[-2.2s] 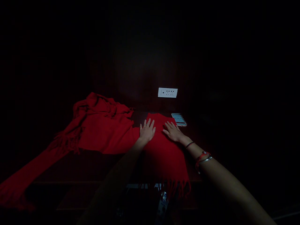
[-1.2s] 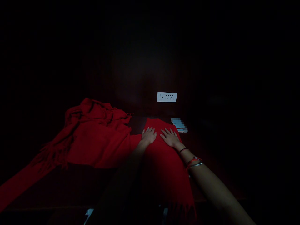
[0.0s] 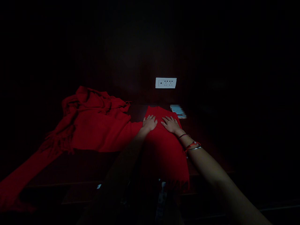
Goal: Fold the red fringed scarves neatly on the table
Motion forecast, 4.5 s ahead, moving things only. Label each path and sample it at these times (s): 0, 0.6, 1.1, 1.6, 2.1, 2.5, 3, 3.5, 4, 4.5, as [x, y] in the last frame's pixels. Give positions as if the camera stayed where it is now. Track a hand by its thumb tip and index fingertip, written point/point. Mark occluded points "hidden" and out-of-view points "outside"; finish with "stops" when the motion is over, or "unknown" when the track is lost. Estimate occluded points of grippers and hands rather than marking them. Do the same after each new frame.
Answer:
right hand: [161, 122]/[162, 118] [162, 122]/[163, 118] [163, 123]/[164, 119] [163, 122]/[164, 119] [163, 125]/[164, 120] [162, 131]/[164, 125] [163, 129]/[163, 123] [161, 118]/[162, 113] [162, 122]/[167, 116] [163, 131]/[162, 124]

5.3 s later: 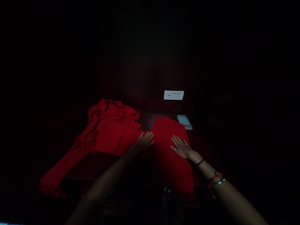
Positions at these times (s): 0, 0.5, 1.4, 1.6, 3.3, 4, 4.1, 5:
red fringed scarf: [171, 154] [171, 154] [171, 154] [171, 154] [171, 154] [171, 154] [171, 154] [161, 156]
red fringed scarf: [118, 138] [117, 138] [142, 136] [146, 138] [182, 137] [190, 141] [190, 142] [184, 141]
left hand: [153, 142]/[154, 136] [106, 134]/[102, 131] [140, 133]/[142, 129] [146, 127]/[149, 125] [156, 145]/[156, 142] [161, 139]/[159, 132] [159, 139]/[158, 133] [147, 142]/[147, 131]
right hand: [170, 146]/[172, 138] [137, 140]/[138, 133] [147, 136]/[149, 127] [149, 131]/[148, 125] [181, 132]/[179, 131] [185, 137]/[184, 127] [186, 138]/[186, 136] [188, 133]/[186, 132]

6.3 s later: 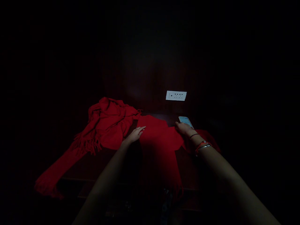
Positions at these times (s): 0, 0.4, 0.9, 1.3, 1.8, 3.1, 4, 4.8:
red fringed scarf: [181, 138] [181, 139] [190, 135] [186, 138] stops
left hand: [142, 131]/[146, 127] [153, 144]/[153, 134] unknown
right hand: [176, 128]/[176, 126] [177, 129]/[177, 128] [194, 121]/[196, 120] [169, 134]/[169, 128] [167, 141]/[168, 132] [166, 137]/[165, 132] [167, 137]/[166, 132] [164, 141]/[164, 133]

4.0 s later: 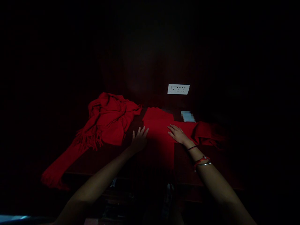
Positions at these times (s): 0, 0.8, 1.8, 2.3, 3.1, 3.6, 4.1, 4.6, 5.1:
red fringed scarf: [157, 144] [157, 144] [157, 144] [157, 144] [152, 145] [156, 146] [158, 146] [162, 147] [165, 146]
red fringed scarf: [187, 133] [187, 133] [180, 131] [183, 131] [182, 133] [183, 134] [182, 134] [185, 135] [185, 135]
left hand: [145, 140]/[148, 130] [153, 133]/[153, 126] [153, 140]/[153, 129] unknown
right hand: [168, 132]/[168, 127] [165, 136]/[166, 128] [175, 121]/[175, 120] [183, 123]/[182, 119] [161, 146]/[160, 140] [175, 144]/[169, 142] [177, 149]/[170, 141] [163, 161]/[159, 149] [164, 159]/[163, 161]

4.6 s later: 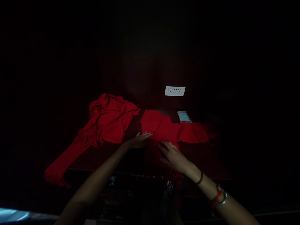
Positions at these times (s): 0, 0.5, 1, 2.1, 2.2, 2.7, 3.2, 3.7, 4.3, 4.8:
red fringed scarf: [180, 133] [180, 133] [180, 133] [180, 130] [180, 130] [177, 123] [177, 125] [180, 125] [182, 129] [182, 129]
left hand: [144, 142]/[152, 134] [154, 132]/[154, 126] [159, 134]/[160, 126] [149, 128]/[149, 123] [149, 128]/[149, 123] [150, 127]/[148, 119] [151, 127]/[150, 121] [157, 138]/[156, 127] [156, 137]/[154, 127] [156, 135]/[155, 127]
right hand: [161, 157]/[157, 146] [161, 154]/[161, 157] [165, 169]/[157, 164] [173, 123]/[172, 121] [172, 123]/[171, 121] [173, 111]/[173, 112] [174, 117]/[175, 115] [177, 113]/[178, 113] [162, 128]/[165, 122] [163, 128]/[167, 123]

